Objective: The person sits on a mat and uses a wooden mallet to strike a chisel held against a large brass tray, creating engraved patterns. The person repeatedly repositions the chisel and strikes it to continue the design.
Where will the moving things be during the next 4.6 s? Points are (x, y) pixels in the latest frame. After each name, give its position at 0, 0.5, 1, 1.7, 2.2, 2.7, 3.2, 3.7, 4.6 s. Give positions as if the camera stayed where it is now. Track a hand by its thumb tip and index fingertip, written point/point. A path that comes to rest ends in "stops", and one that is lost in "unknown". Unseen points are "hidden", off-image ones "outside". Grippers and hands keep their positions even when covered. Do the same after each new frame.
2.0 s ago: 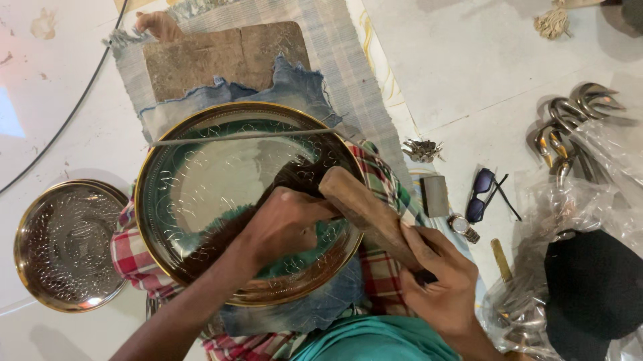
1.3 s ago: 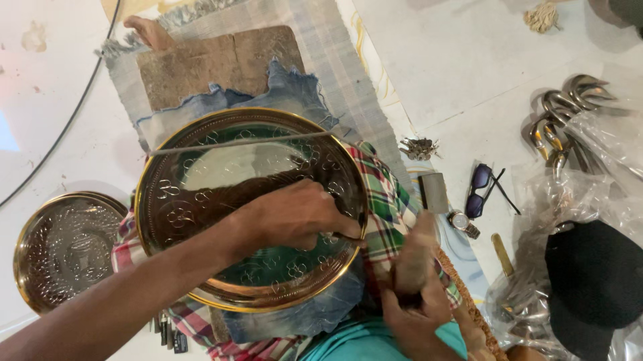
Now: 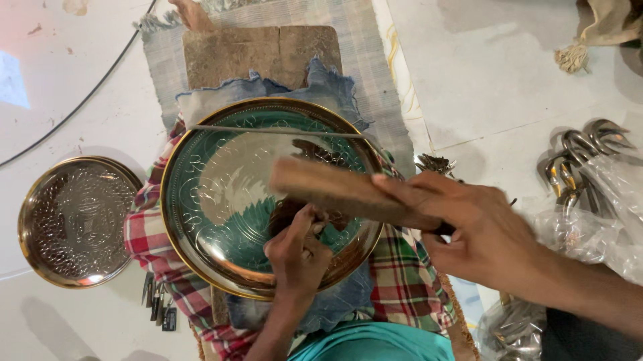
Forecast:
wooden mallet: (360, 197) (381, 203) (426, 221) (401, 289) (393, 255) (393, 202) (402, 209) (423, 215) (427, 264)
small metal chisel: (318, 225) (337, 211) (350, 217) (356, 244) (339, 231) (323, 218) (332, 212) (342, 219) (351, 224)
left hand: (308, 230)/(309, 203) (316, 222)/(337, 196) (321, 223)/(353, 205) (318, 236)/(362, 239) (320, 236)/(357, 228) (306, 230)/(322, 207) (309, 221)/(329, 202) (317, 234)/(342, 212) (325, 232)/(363, 220)
right hand: (440, 235)/(381, 183) (410, 253)/(402, 197) (434, 274)/(432, 223) (408, 326)/(435, 296) (410, 296)/(427, 251) (437, 258)/(410, 199) (421, 262)/(422, 202) (432, 267)/(428, 214) (426, 304)/(445, 261)

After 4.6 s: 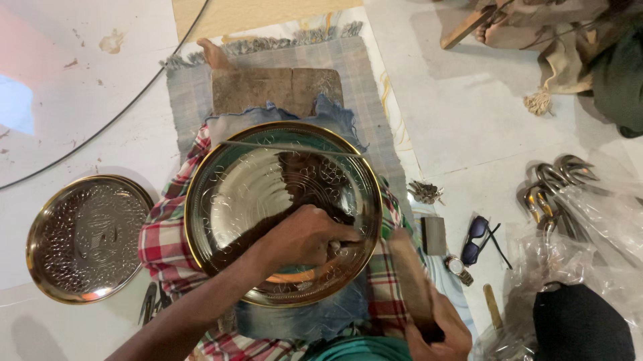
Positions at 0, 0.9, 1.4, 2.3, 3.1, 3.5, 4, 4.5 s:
wooden mallet: (414, 283) (393, 242) (373, 212) (363, 208) (392, 235) (402, 281) (404, 264) (355, 207)
small metal chisel: (347, 244) (326, 217) (329, 236) (321, 232) (333, 235) (344, 244) (336, 240) (314, 239)
left hand: (324, 250)/(358, 240) (316, 244)/(343, 223) (319, 244)/(332, 216) (309, 240)/(320, 217) (337, 241)/(345, 224) (330, 250)/(357, 236) (322, 250)/(345, 235) (308, 253)/(312, 223)
right hand: (413, 321)/(430, 280) (427, 273)/(422, 227) (420, 249)/(386, 205) (414, 240)/(378, 195) (420, 276)/(416, 230) (416, 320)/(424, 278) (418, 304)/(425, 261) (413, 247)/(364, 196)

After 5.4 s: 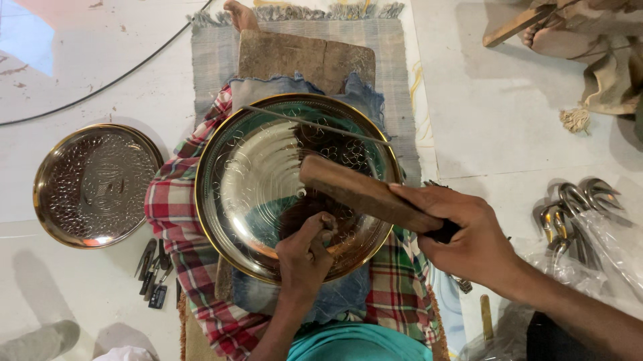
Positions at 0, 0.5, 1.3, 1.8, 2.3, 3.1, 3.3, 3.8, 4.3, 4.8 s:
wooden mallet: (374, 198) (385, 208) (410, 285) (423, 277) (390, 207) (370, 192) (395, 215) (381, 205) (412, 256) (436, 318)
small metal chisel: (328, 228) (332, 231) (352, 245) (347, 240) (330, 232) (327, 229) (329, 230) (334, 233) (346, 238) (355, 257)
left hand: (317, 232)/(329, 216) (322, 243)/(333, 217) (332, 246)/(366, 238) (323, 245)/(357, 233) (316, 244)/(329, 216) (317, 237)/(326, 223) (322, 240)/(325, 228) (317, 242)/(332, 216) (332, 247)/(353, 231) (332, 249)/(364, 260)
right hand: (423, 236)/(388, 180) (436, 257)/(399, 205) (419, 326)/(436, 285) (415, 319)/(433, 278) (444, 257)/(399, 198) (423, 233)/(384, 176) (433, 238)/(377, 189) (428, 247)/(394, 187) (438, 297)/(439, 245) (417, 349)/(431, 313)

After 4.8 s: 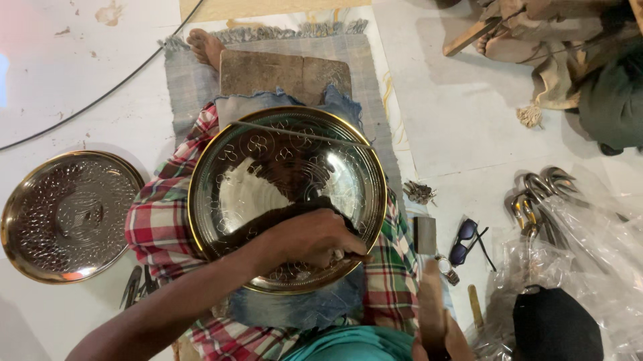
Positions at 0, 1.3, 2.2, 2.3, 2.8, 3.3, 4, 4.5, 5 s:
wooden mallet: (432, 309) (387, 221) (391, 234) (385, 231) (359, 209) (333, 200) (312, 164) (326, 203) (356, 211)
small metal chisel: (352, 256) (223, 182) (314, 220) (313, 221) (307, 226) (297, 230) (299, 223) (301, 234) (318, 229)
large engraved brass tray: (287, 200) (304, 188) (295, 175) stops
left hand: (329, 251)/(361, 257) (228, 182)/(224, 171) (294, 236)/(320, 211) (293, 235)/(321, 211) (300, 238)/(314, 220) (290, 234)/(299, 219) (290, 231)/(303, 225) (297, 241)/(306, 222) (312, 241)/(322, 228)
right hand: (418, 342)/(427, 304) (361, 254)/(369, 240) (389, 276)/(402, 237) (394, 277)/(397, 232) (420, 248)/(392, 204) (398, 228)/(352, 186) (368, 204)/(336, 141) (392, 230)/(342, 190) (380, 258)/(378, 207)

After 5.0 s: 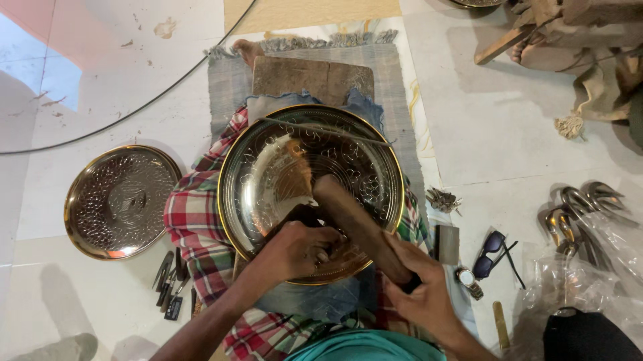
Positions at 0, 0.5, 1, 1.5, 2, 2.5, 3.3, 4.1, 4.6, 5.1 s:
wooden mallet: (366, 233) (378, 269) (378, 209) (312, 201) (300, 195) (316, 174) (377, 220) (373, 182) (321, 185) (288, 199)
small metal chisel: (330, 247) (328, 259) (325, 239) (308, 239) (309, 238) (313, 234) (336, 239) (325, 230) (316, 227) (304, 230)
left hand: (323, 258)/(334, 246) (324, 263)/(352, 255) (310, 249)/(328, 231) (313, 247)/(313, 233) (310, 262)/(307, 233) (310, 257)/(314, 236) (320, 251)/(333, 243) (311, 248)/(328, 230) (312, 249)/(316, 227) (311, 246)/(304, 223)
right hand: (388, 281)/(386, 230) (389, 313)/(397, 271) (397, 262)/(400, 217) (371, 236)/(328, 185) (351, 231)/(314, 182) (372, 219)/(339, 157) (412, 278)/(406, 227) (396, 240)/(393, 182) (370, 221)/(339, 168) (342, 223)/(295, 183)

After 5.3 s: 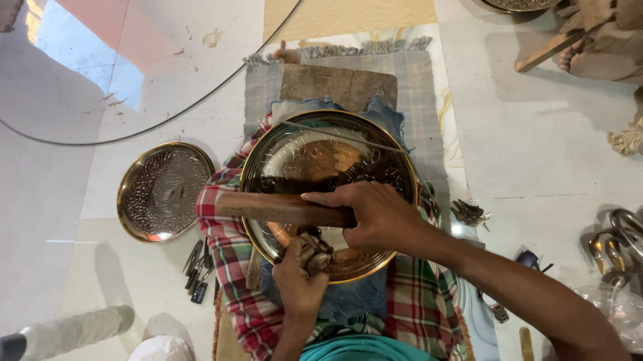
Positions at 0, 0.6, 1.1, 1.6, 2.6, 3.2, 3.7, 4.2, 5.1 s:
wooden mallet: (287, 210) (302, 226) (307, 206) (335, 190) (310, 179) (409, 224) (384, 260) (418, 250) (413, 249)
small metal chisel: (313, 248) (317, 247) (318, 243) (322, 237) (327, 229) (358, 238) (361, 266) (365, 301) (348, 210)
left hand: (319, 263)/(315, 246) (319, 261)/(317, 240) (323, 262)/(324, 241) (321, 265)/(328, 234) (326, 260)/(328, 233) (337, 251)/(353, 243) (339, 250)/(362, 249) (351, 307)/(367, 304) (340, 209)/(370, 205)
right hand: (350, 234)/(303, 193) (368, 228)/(310, 213) (366, 227)/(317, 193) (390, 233)/(354, 177) (369, 219)/(326, 163) (414, 270)/(432, 228) (395, 296)/(401, 264) (382, 299)/(385, 278) (393, 298)/(422, 262)

